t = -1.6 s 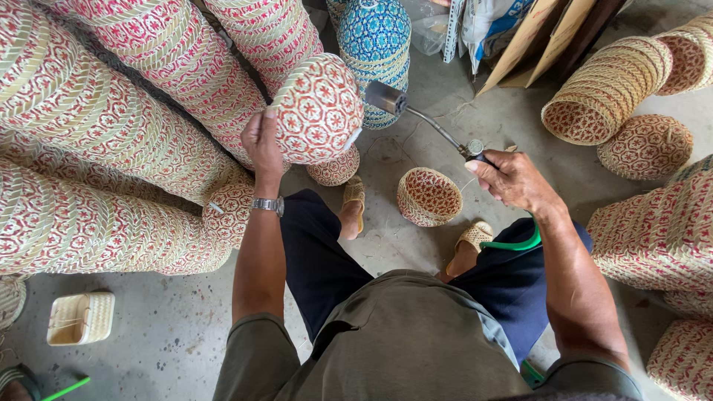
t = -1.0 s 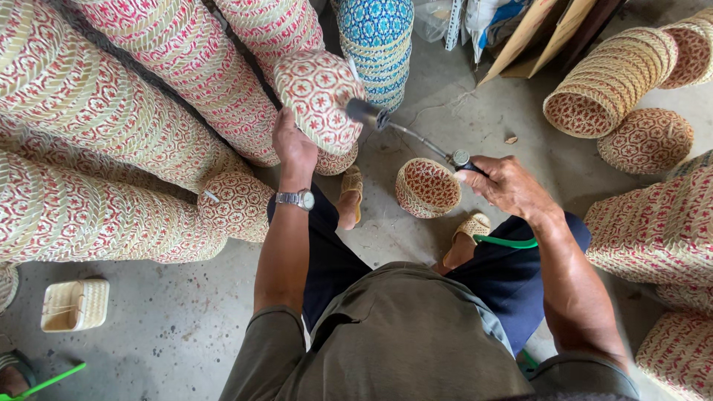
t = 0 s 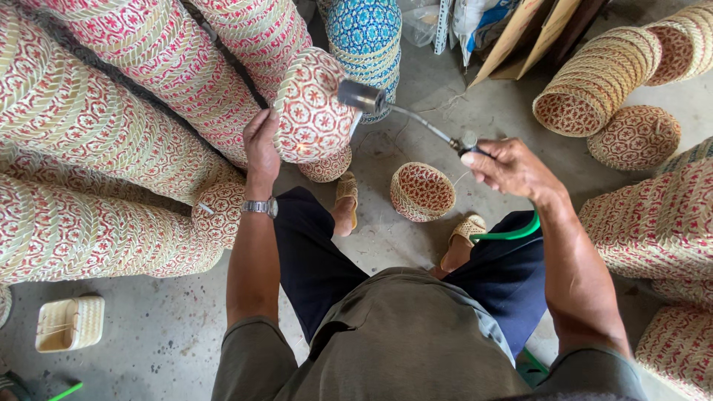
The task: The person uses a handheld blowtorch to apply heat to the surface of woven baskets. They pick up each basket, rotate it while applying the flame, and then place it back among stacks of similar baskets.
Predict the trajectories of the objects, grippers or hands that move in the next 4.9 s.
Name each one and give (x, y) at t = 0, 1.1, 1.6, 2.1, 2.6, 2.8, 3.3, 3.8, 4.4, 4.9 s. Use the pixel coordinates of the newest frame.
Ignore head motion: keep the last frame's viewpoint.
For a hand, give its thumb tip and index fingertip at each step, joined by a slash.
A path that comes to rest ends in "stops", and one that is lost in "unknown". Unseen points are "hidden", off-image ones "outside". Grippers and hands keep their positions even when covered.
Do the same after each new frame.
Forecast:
handheld blowtorch: (423, 121) (435, 107) (438, 95) (436, 82) (453, 88) (435, 102) (391, 151) (379, 164) (411, 153) (432, 121)
red patterned woven basket: (315, 106) (313, 99) (309, 87) (360, 107) (410, 169) (408, 190) (366, 128) (318, 99) (311, 90) (343, 106)
left hand: (274, 114)/(281, 111) (315, 137)/(318, 125) (320, 153)/(332, 140) (369, 171)/(379, 155) (383, 164)/(359, 132) (365, 170)/(355, 166) (332, 162)/(335, 155) (309, 150)/(298, 139) (313, 144)/(295, 134) (332, 156)/(317, 137)
right hand: (466, 160)/(473, 175) (468, 142)/(485, 163) (468, 132)/(483, 151) (435, 137)/(461, 145) (451, 146)/(467, 145) (444, 158)/(460, 155) (417, 181)/(431, 188) (413, 197)/(421, 192) (433, 191)/(441, 194) (454, 159)/(463, 180)

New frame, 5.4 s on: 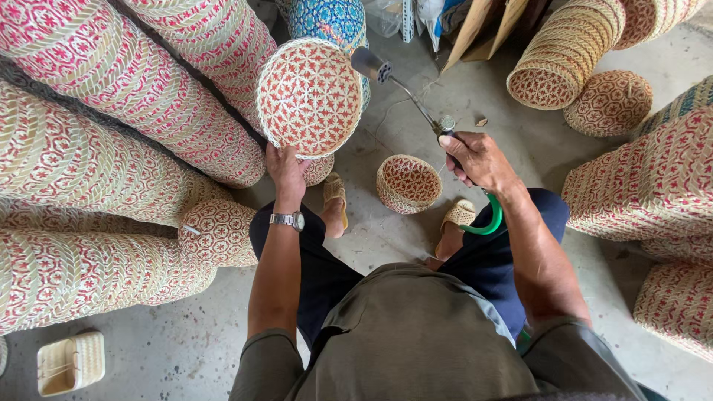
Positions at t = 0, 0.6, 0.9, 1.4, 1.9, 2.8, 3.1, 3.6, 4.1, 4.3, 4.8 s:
handheld blowtorch: (416, 102) (390, 108) (406, 131) (433, 110) (424, 109) (397, 101) (384, 149) (448, 85) (391, 131) (398, 129) (388, 136)
red patterned woven basket: (310, 98) (341, 98) (328, 92) (312, 93) (320, 103) (357, 103) (353, 102) (370, 124) (361, 112) (330, 108) (361, 127)
left hand: (293, 147)/(281, 131) (324, 145)/(313, 130) (307, 137)/(300, 129) (277, 126)/(280, 127) (283, 130)/(284, 121) (322, 132)/(322, 127) (323, 136)/(323, 130) (331, 157)/(332, 148) (324, 147)/(322, 137) (298, 147)/(286, 131) (318, 166)/(325, 153)
right hand: (443, 139)/(452, 164) (411, 143)/(420, 157) (431, 167)/(439, 178) (459, 142)/(460, 163) (451, 142)/(458, 167) (420, 137)/(435, 140) (415, 175)/(428, 180) (441, 138)/(458, 151) (418, 165)/(437, 168) (423, 162)/(444, 164) (424, 168)/(437, 180)

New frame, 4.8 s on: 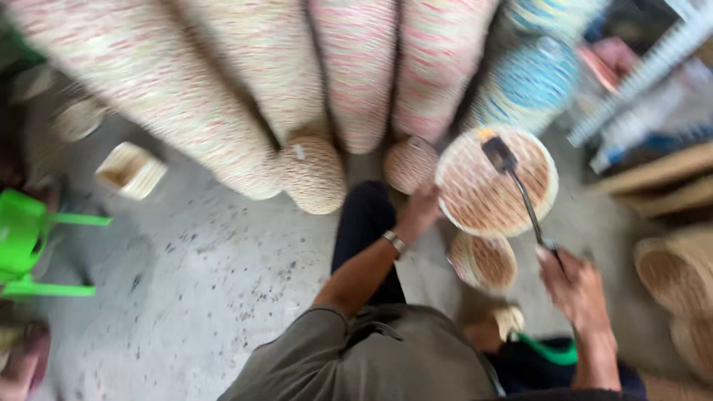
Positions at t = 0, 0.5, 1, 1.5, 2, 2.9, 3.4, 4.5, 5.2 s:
handheld blowtorch: (528, 205) (598, 203) (566, 200) (540, 189) (547, 202) (584, 218) (576, 213) (591, 213) (580, 207)
red patterned woven basket: (496, 180) (512, 237) (491, 224) (433, 132) (376, 119) (283, 160) (286, 158) (297, 158) (292, 156)
left hand: (436, 185)/(445, 179) (453, 226)/(451, 238) (478, 272)/(490, 269) (382, 138)/(395, 134) (337, 142)/(347, 128) (259, 190)/(269, 183) (300, 170)/(261, 164) (305, 163)/(295, 146) (286, 153)/(280, 148)
right hand: (543, 254)/(544, 272) (555, 245)/(579, 263) (544, 235)/(546, 252) (556, 241)/(549, 256) (550, 246)/(546, 274) (572, 262)/(564, 276) (565, 257)/(556, 269) (575, 252)/(565, 266) (566, 247)/(557, 258)

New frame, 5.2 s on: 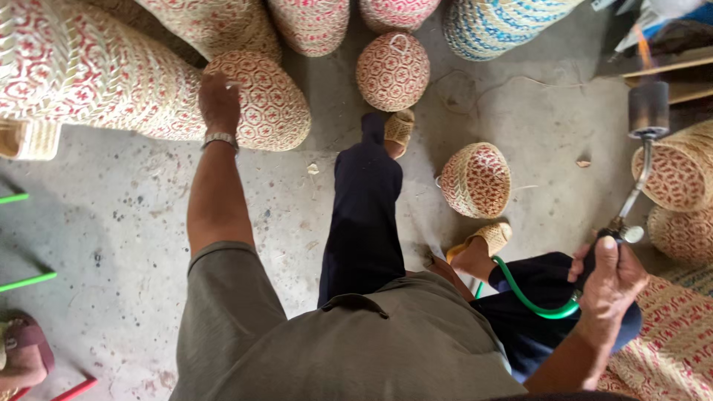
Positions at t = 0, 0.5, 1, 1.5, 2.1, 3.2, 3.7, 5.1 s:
handheld blowtorch: (637, 187) (712, 175) (674, 141) (642, 137) (593, 131) (638, 173) (589, 175) (565, 178)
red patterned woven basket: (245, 91) (265, 99) stops
red patterned woven basket: (480, 180) (480, 180) (459, 181) (435, 179) (463, 163) (450, 111) (411, 45) outside
red patterned woven basket: hidden hidden (533, 182) (581, 198) outside outside stops
left hand: (237, 88)/(226, 81) (423, 104)/(430, 77) (451, 215)/(468, 201) (468, 187)/(465, 190) (520, 169)/(524, 175) (437, 116)/(438, 103) (348, 24)/(371, 19) (340, 25)/outside
right hand: (606, 239)/(589, 247) (657, 210)/(640, 225) (622, 188)/(619, 202) (591, 183)/(598, 198) (531, 175)/(568, 184) (600, 226)/(595, 238) (606, 249)/(600, 268) (577, 257)/(575, 269)

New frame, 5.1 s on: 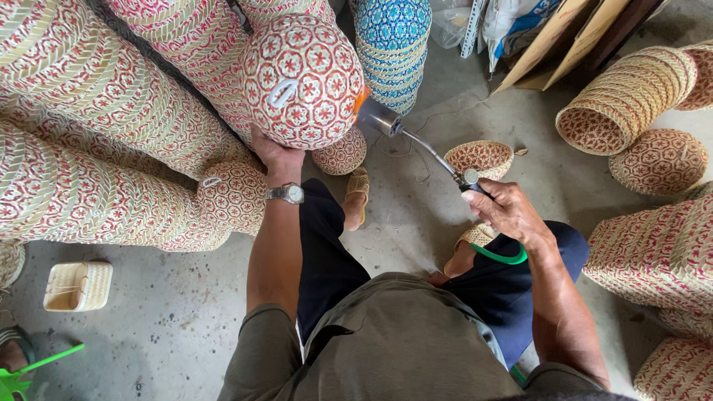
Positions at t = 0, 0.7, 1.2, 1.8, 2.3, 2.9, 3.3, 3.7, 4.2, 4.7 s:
handheld blowtorch: (430, 150) (445, 137) (445, 124) (429, 135) (420, 145) (440, 127) (419, 145) (418, 157) (436, 143) (451, 128)
red patterned woven basket: (303, 82) (309, 93) (323, 108) (327, 102) (327, 105) (342, 110) (330, 104) (314, 98) (317, 96) (328, 106)
left hand: (250, 118)/(268, 96) (237, 99)/(255, 88) (270, 91)/(274, 119) (280, 109)/(290, 106) (286, 115)/(295, 118) (306, 119)/(317, 120) (301, 117)/(308, 112) (273, 124)/(284, 120) (262, 125)/(277, 109) (276, 103)/(285, 98)
right hand: (465, 199)/(475, 210) (479, 186)/(485, 201) (474, 171)/(480, 180) (460, 181)/(474, 185) (458, 186)/(467, 188) (467, 172)/(474, 180) (450, 186)/(464, 189) (456, 192)/(464, 195) (472, 181)/(474, 195) (490, 170)/(495, 189)

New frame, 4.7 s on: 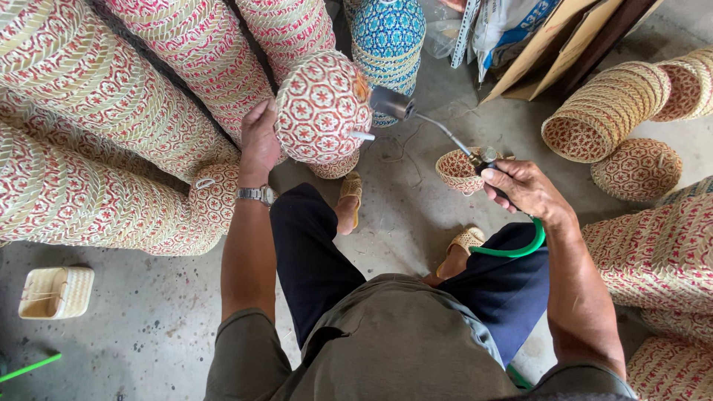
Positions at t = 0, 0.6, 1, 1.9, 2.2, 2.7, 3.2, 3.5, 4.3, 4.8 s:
handheld blowtorch: (444, 130) (449, 134) (415, 145) (433, 102) (402, 104) (449, 97) (439, 113) (446, 113) (399, 158) (400, 173)
red patterned woven basket: (323, 107) (319, 106) (330, 105) (328, 101) (356, 106) (380, 130) (408, 193) (403, 190) (334, 109) (309, 104)
left hand: (271, 103)/(281, 99) (254, 107)/(267, 100) (300, 118)/(309, 117) (335, 165)/(342, 155) (356, 173)/(362, 163) (402, 195)/(408, 179) (368, 163)/(357, 151) (355, 176)/(352, 182) (321, 162)/(308, 146) (308, 159)/(293, 143)
right hand: (483, 171)/(488, 190) (483, 171)/(487, 188) (459, 179)/(463, 192) (463, 142)/(473, 153) (437, 142)/(449, 146) (427, 154)/(443, 164) (450, 171)/(460, 164) (455, 165)/(468, 167) (426, 195)/(441, 194) (430, 208)/(443, 207)

